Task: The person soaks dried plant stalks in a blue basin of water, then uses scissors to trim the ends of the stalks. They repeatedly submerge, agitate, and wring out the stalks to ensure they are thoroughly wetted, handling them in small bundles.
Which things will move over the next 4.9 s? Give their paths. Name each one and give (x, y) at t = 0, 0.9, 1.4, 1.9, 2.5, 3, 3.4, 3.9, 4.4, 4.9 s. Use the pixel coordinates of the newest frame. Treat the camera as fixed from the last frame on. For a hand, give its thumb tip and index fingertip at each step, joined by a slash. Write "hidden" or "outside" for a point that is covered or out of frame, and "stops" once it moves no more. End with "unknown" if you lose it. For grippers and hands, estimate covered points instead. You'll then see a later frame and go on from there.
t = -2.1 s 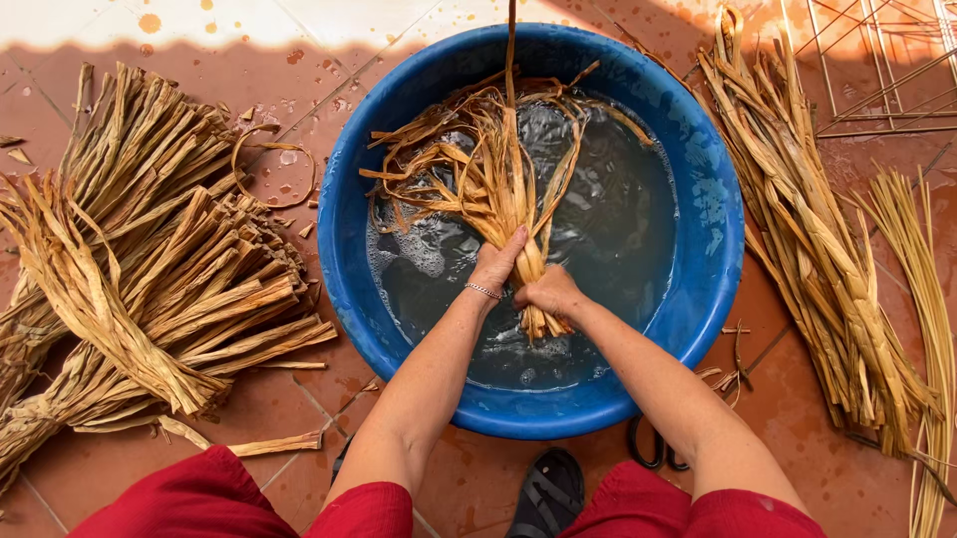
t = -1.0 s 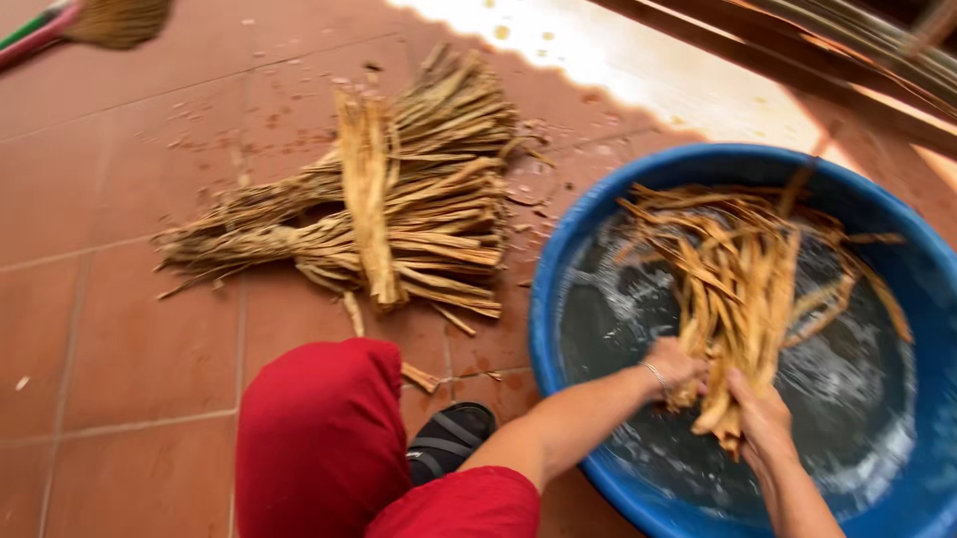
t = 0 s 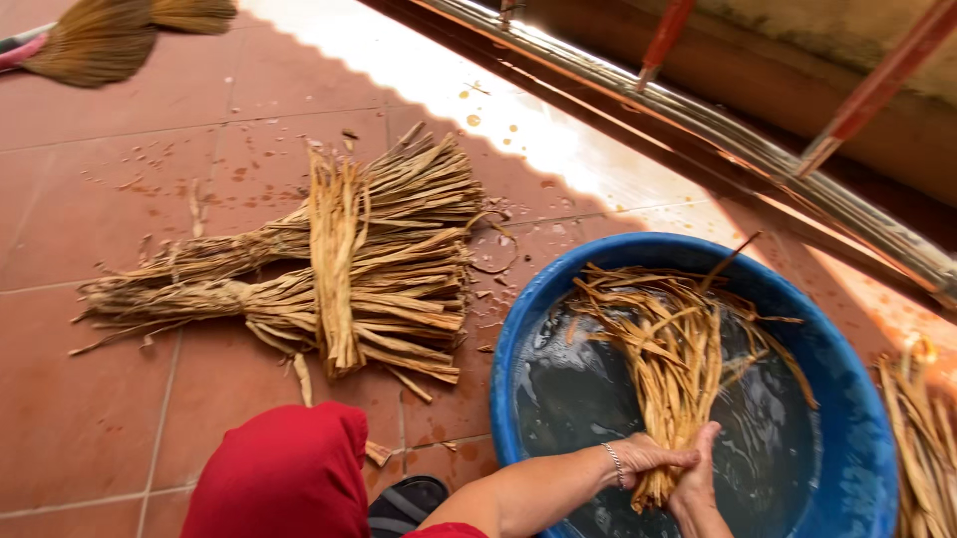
bundle of wet tan plant stalks: (676, 374) (664, 378) (678, 396) (644, 371) (603, 401) (610, 416) (622, 436) (670, 476) (644, 460) (675, 478)
left hand: (695, 455)/(698, 447) (677, 484)/(678, 486) outside (660, 394)/(660, 402) (622, 380)/(619, 381) (625, 364)/(622, 361) (604, 341)/(603, 350) (598, 328)/(614, 346) (639, 352)/(637, 348) (622, 357)/(630, 363)
right hand: (719, 428)/(676, 415) (629, 431)/(697, 425) (662, 442)/(676, 439) (642, 438)/(649, 429) (624, 445)/(627, 429) (641, 468)/(636, 448) (661, 480)/(649, 455) (586, 433)/(636, 373) (651, 422)/(623, 439) (588, 374)/(601, 381)

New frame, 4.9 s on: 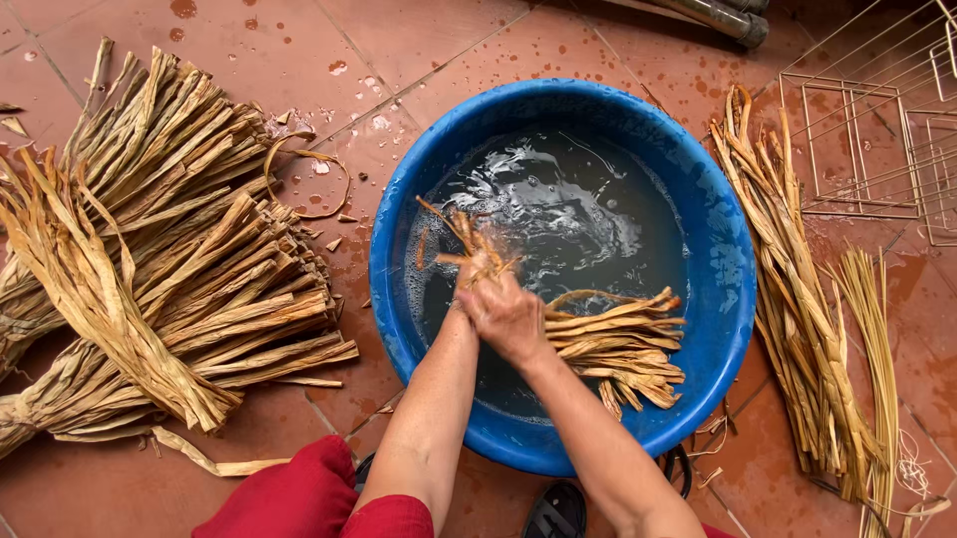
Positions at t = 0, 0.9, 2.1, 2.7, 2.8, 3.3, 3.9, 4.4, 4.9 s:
bundle of wet tan plant stalks: (576, 341) (602, 329) (599, 312) (550, 281) (550, 283) (527, 271) (525, 273) (557, 251) (545, 239)
left hand: (490, 242)/(500, 244) (500, 248)/(522, 246) (475, 220)/(489, 227) (507, 247)/(494, 255) (502, 245)/(475, 265) (541, 284)/(522, 270) (509, 235)/(513, 232) (561, 331)/(551, 311) (547, 283)/(543, 284)
right hand: (463, 299)/(479, 295) (510, 259)/(519, 262) (599, 237)/(609, 248) (597, 215)/(586, 214) (563, 237)/(591, 226) (527, 338)/(542, 302) (517, 325)/(528, 295) (568, 295)/(572, 291) (589, 289)/(576, 285)

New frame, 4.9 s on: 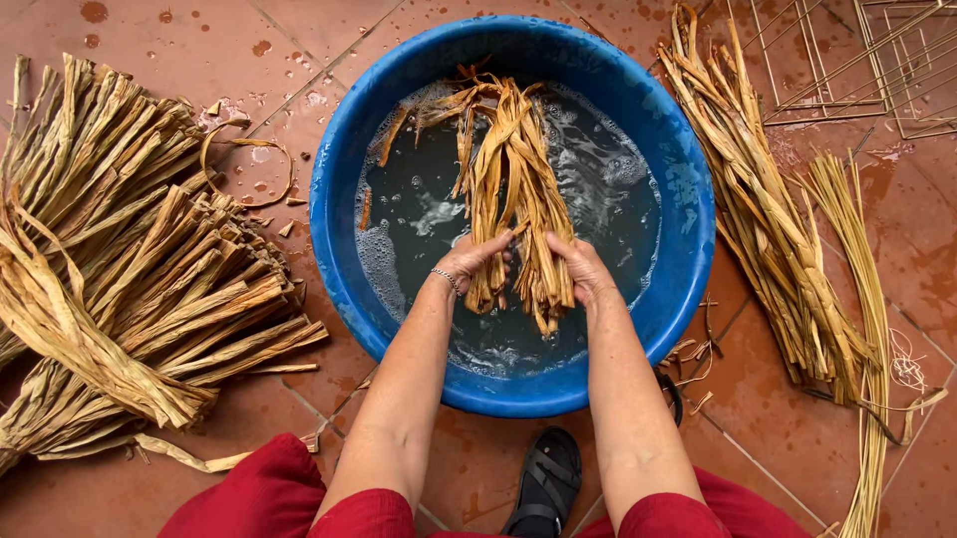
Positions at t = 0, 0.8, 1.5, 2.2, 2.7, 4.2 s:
bundle of wet tan plant stalks: (501, 194) (500, 196) (494, 198) (469, 194) (478, 224) (433, 151)
bundle of wet tan plant stalks: hidden hidden hidden (564, 197) (531, 224) (645, 209)
left hand: (510, 237)/(509, 241) (496, 257)/(496, 240) (498, 253)/(497, 245) (470, 249)/(461, 241) (469, 290)/(462, 281) (456, 192)/(454, 184)
right hand: (550, 236)/(540, 236) (540, 245)/(539, 241) (529, 250)/(527, 238) (553, 257)/(560, 242) (536, 281)/(543, 262) (683, 274)/(687, 207)

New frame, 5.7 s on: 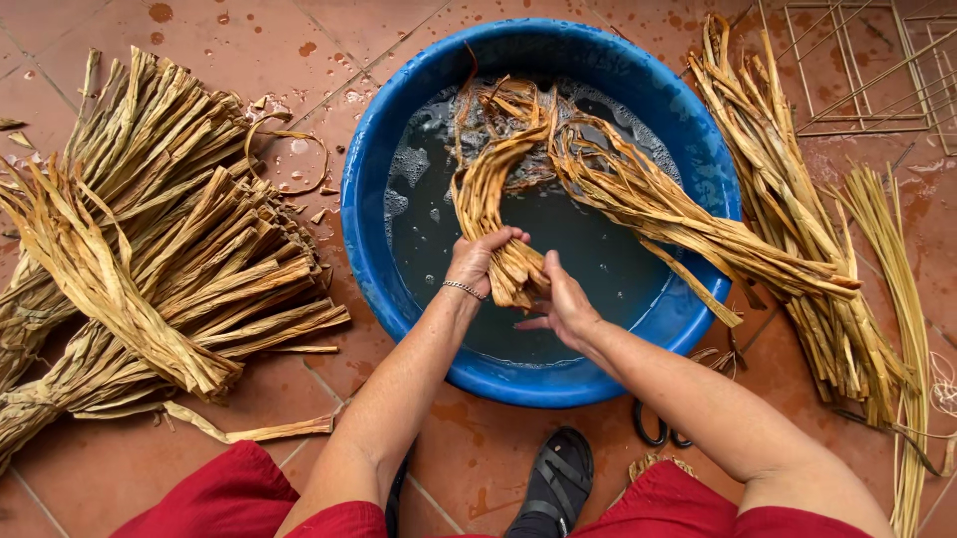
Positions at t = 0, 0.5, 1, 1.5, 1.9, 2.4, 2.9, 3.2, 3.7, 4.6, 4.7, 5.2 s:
bundle of wet tan plant stalks: (478, 187) (474, 199) (462, 190) (468, 198) (500, 179) (536, 197) (452, 216) (441, 207) (489, 197) (478, 258) (468, 273) (404, 246)
left hand: (509, 229)/(512, 228) (519, 221)/(524, 217) (472, 215)/(492, 234) (491, 223)/(497, 237) (512, 250)/(510, 255) (529, 315)/(503, 308) (405, 266)/(399, 270) (475, 269)/(453, 258) (484, 291)/(473, 271) (375, 378)/(375, 362) (371, 384)/(369, 366) (346, 265)/(322, 306)
right hand: (551, 253)/(525, 271) (575, 228)/(547, 227) (509, 247)/(521, 255) (511, 261)/(511, 277) (491, 245)/(519, 233) (503, 219)/(508, 219) (595, 153)/(591, 158) (548, 170)/(583, 200) (469, 251)/(471, 256) (521, 181)/(518, 183) (530, 172)/(530, 174) (503, 208)/(528, 175)

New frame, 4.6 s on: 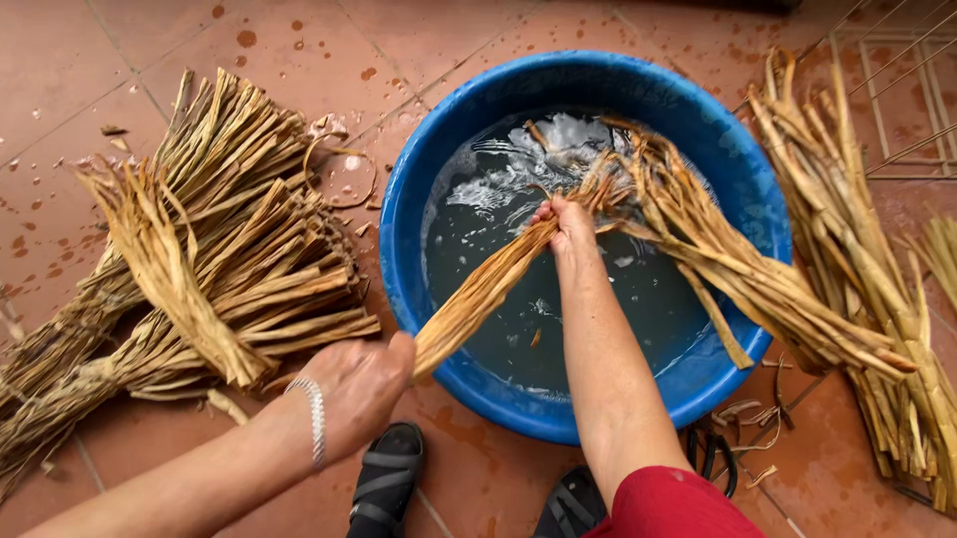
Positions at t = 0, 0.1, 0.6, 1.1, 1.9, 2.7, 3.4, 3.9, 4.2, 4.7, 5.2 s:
bundle of wet tan plant stalks: (501, 272) (489, 286) (426, 257) (378, 265) (443, 259) (424, 248) (539, 292) (542, 284) (547, 287) (533, 289) (536, 288)
left hand: (382, 383)/(384, 368) (376, 389)/(376, 371) (369, 273)/(347, 310) (268, 277)/(227, 318) (361, 312)/(351, 283) (334, 252)/(337, 246) (447, 272)/(441, 252) (467, 292)/(468, 283) (497, 268)/(491, 270) (484, 228)/(488, 231) (450, 209)/(478, 211)
right hand: (555, 195)/(552, 198) (565, 187)/(564, 188) (529, 223)/(557, 191) (505, 264)/(506, 262) (381, 287)/(367, 240) (484, 283)/(482, 165) (510, 259)/(519, 271) (514, 271)/(523, 279) (510, 250)/(515, 266) (500, 255)/(507, 265) (511, 254)/(514, 269)

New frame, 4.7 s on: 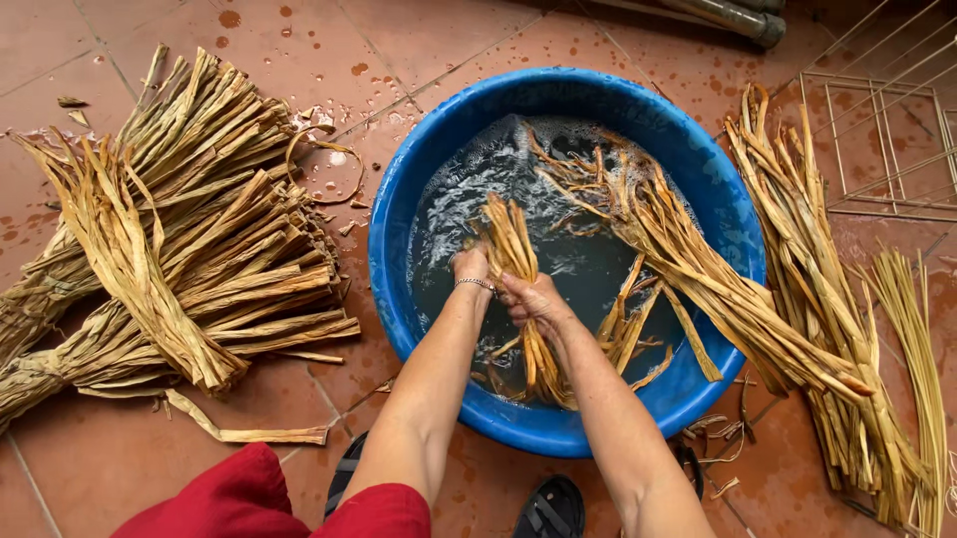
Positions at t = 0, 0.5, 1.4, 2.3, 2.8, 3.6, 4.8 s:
bundle of wet tan plant stalks: (526, 306) (536, 308) (525, 307) (527, 306) (525, 304) (531, 306) (528, 332)
left hand: (480, 239)/(483, 242) (451, 217)/(478, 222) (507, 235)/(506, 235) (486, 218)/(506, 225) (496, 225)/(511, 235) (492, 218)/(494, 222) (554, 274)/(558, 256)
right hand: (503, 272)/(508, 281) (514, 271)/(515, 286) (511, 266)/(509, 272) (515, 274)/(515, 270) (509, 282)/(511, 273) (515, 277)/(517, 270) (558, 192)/(540, 181)

